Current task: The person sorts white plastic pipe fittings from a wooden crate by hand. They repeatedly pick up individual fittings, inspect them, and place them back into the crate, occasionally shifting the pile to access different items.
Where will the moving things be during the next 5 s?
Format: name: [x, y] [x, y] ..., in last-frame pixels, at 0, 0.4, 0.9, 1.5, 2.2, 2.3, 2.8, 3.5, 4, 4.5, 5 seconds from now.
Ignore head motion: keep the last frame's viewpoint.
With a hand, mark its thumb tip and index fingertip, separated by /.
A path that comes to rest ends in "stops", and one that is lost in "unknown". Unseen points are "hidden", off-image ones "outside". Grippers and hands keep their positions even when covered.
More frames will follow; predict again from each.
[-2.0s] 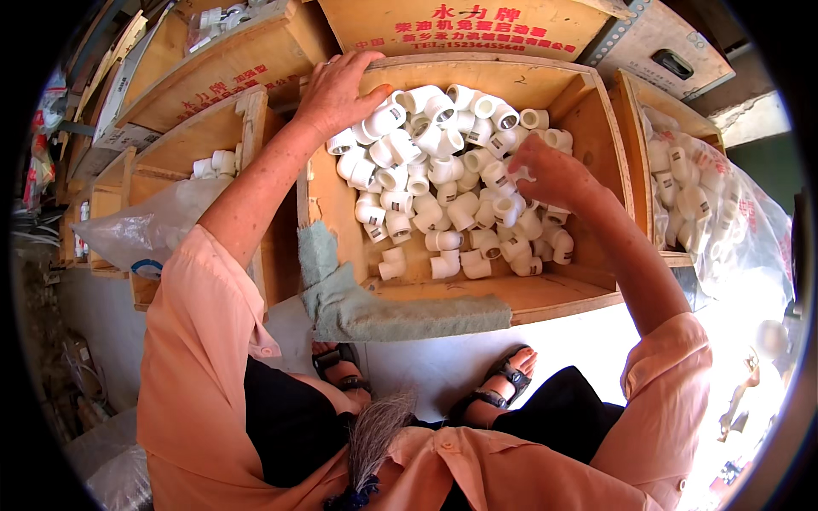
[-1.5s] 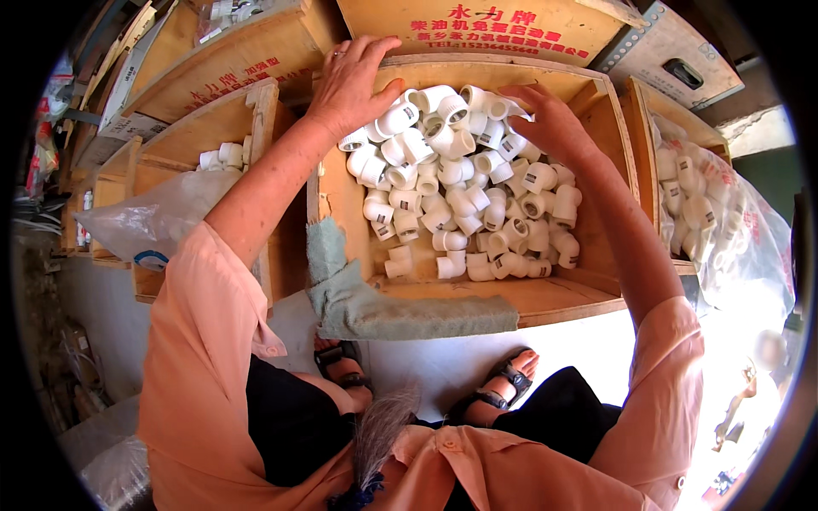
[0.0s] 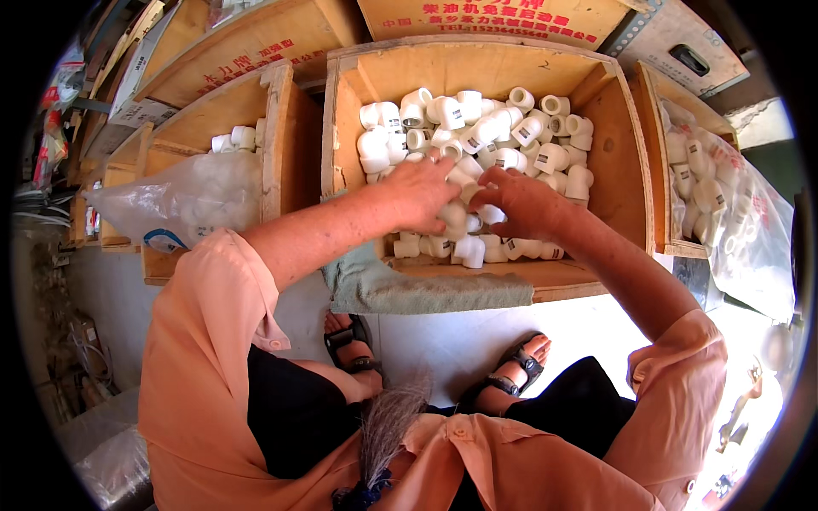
white plastic elbow fitting: hidden hidden hidden hidden [497, 129] [502, 128] [525, 134] [521, 144] hidden hidden hidden
left hand: [435, 229]/[449, 197] [450, 157]/[452, 138] [436, 153]/[454, 122] [444, 231]/[459, 218] [487, 142]/[501, 120] [497, 139]/[512, 116] [515, 151]/[531, 118] [509, 161]/[527, 139] [479, 220]/[517, 180] [451, 166]/[455, 154] [408, 206]/[399, 196]
right hand: [498, 230]/[479, 210] [500, 181]/[487, 161] [493, 170]/[486, 140] [521, 239]/[512, 213] [565, 131]/[558, 107] [565, 136]/[556, 113] [561, 140]/[557, 136] [551, 205]/[550, 196] [535, 238]/[535, 234] stops

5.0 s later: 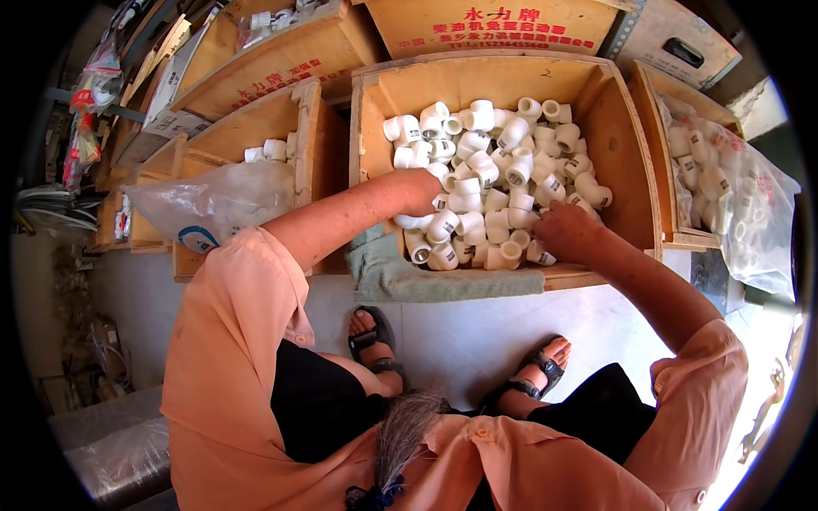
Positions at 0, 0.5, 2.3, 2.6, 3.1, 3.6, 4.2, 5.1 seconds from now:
left hand: [430, 212]/[422, 203] [414, 134]/[422, 120] [402, 130]/[401, 123] stops
right hand: [547, 242]/[548, 236] [547, 241]/[546, 237] [485, 126]/[474, 100] [476, 136]/[472, 112] [457, 179]/[462, 137] [498, 217]/[473, 180] [482, 213]/[471, 190] [488, 265]/[477, 245]

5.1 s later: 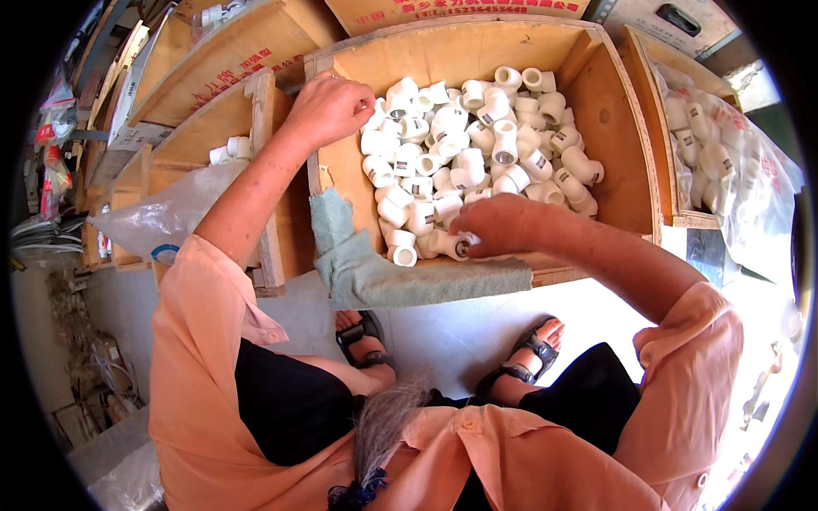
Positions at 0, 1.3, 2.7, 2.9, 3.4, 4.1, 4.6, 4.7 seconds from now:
right hand: [473, 252]/[461, 229] [578, 199]/[565, 199] [542, 175]/[529, 170] [546, 132]/[529, 124] [553, 103]/[530, 87] [490, 110]/[477, 93] [444, 115]/[429, 91] [447, 121]/[435, 95]

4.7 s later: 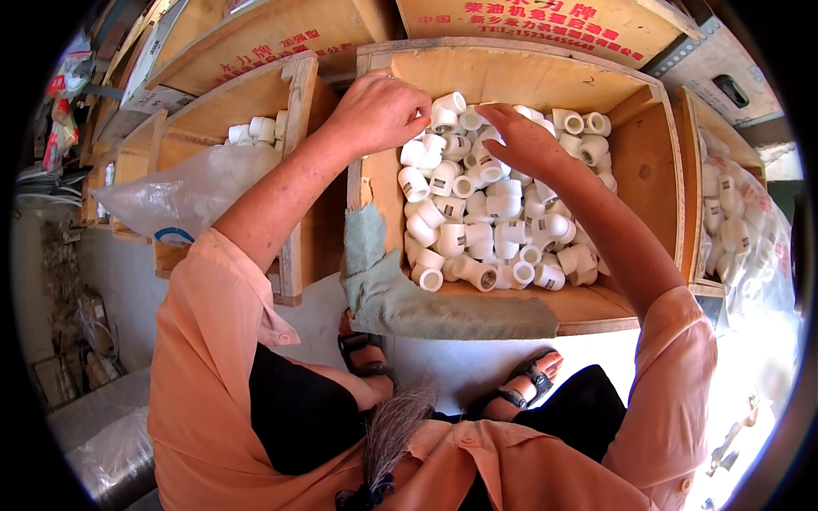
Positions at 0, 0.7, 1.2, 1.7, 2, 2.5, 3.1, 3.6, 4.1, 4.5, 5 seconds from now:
white plastic elbow fitting: hidden hidden hidden hidden hidden [547, 187] [551, 222] hidden hidden hidden hidden
left hand: [422, 117]/[416, 117] [420, 119]/[416, 115] [420, 120]/[416, 115] [423, 117]/[419, 114] [418, 118]/[415, 114] [416, 118]/[412, 114] [415, 117]/[410, 113] [416, 115]/[410, 114] [415, 118]/[411, 117] [413, 105]/[426, 85] [425, 76]/[435, 25]
right hand: [489, 143]/[480, 113] [492, 201]/[469, 176] [477, 206]/[452, 186] [445, 241]/[421, 222] [532, 190]/[524, 168] [551, 201]/[549, 179] [537, 207]/[538, 197] [584, 152]/[581, 134] [658, 117]/[675, 89] [649, 118]/[659, 90] [650, 119]/[658, 91]

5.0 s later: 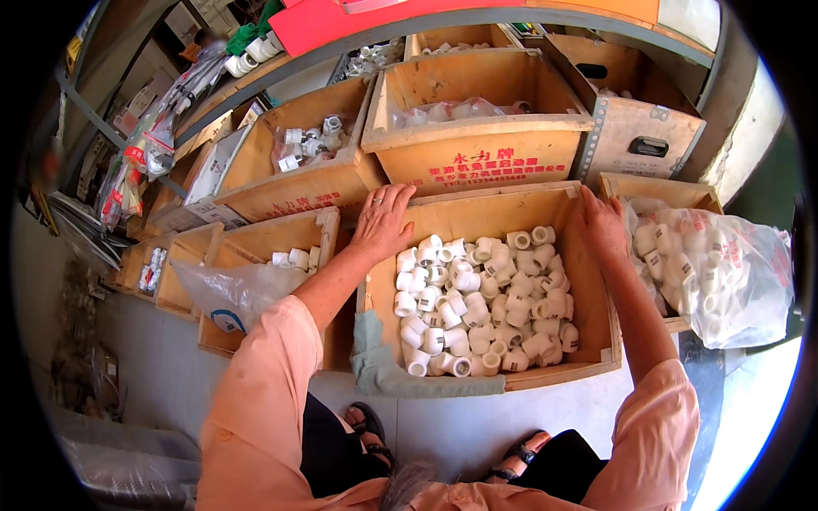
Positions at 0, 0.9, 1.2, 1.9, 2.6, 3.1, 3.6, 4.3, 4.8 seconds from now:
left hand: [410, 226]/[411, 190] [406, 230]/[404, 201] [405, 229]/[403, 200] [406, 229]/[404, 200] [406, 227]/[405, 201] [408, 228]/[407, 200] [408, 228]/[408, 201] [407, 227]/[406, 200] [418, 233]/[429, 197]

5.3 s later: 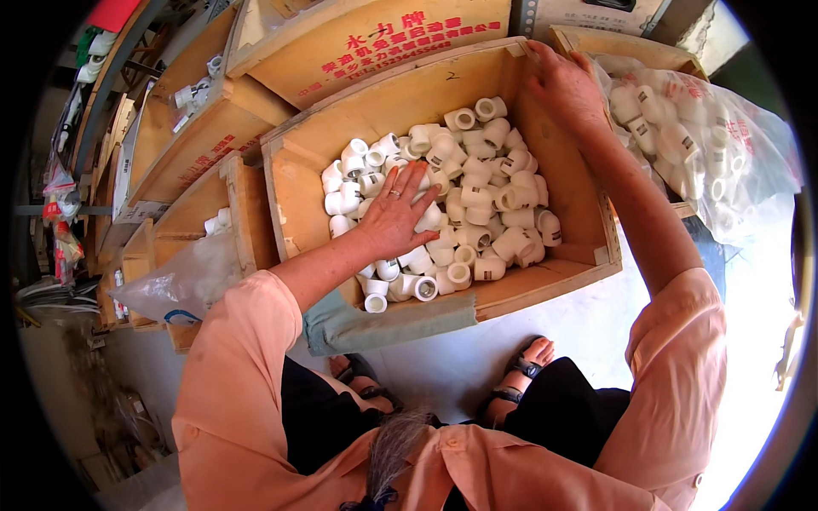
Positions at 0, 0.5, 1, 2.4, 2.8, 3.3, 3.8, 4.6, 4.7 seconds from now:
white plastic elbow fitting: [521, 192] [536, 183] [510, 154] hidden hidden hidden hidden hidden hidden
left hand: [434, 229]/[438, 182] [525, 205]/[537, 162] [510, 165]/[498, 148] [372, 179]/[367, 167] [385, 200]/[371, 190] [397, 221]/[385, 209] [418, 214]/[410, 198] [431, 195]/[434, 169] [365, 173]/[368, 145]

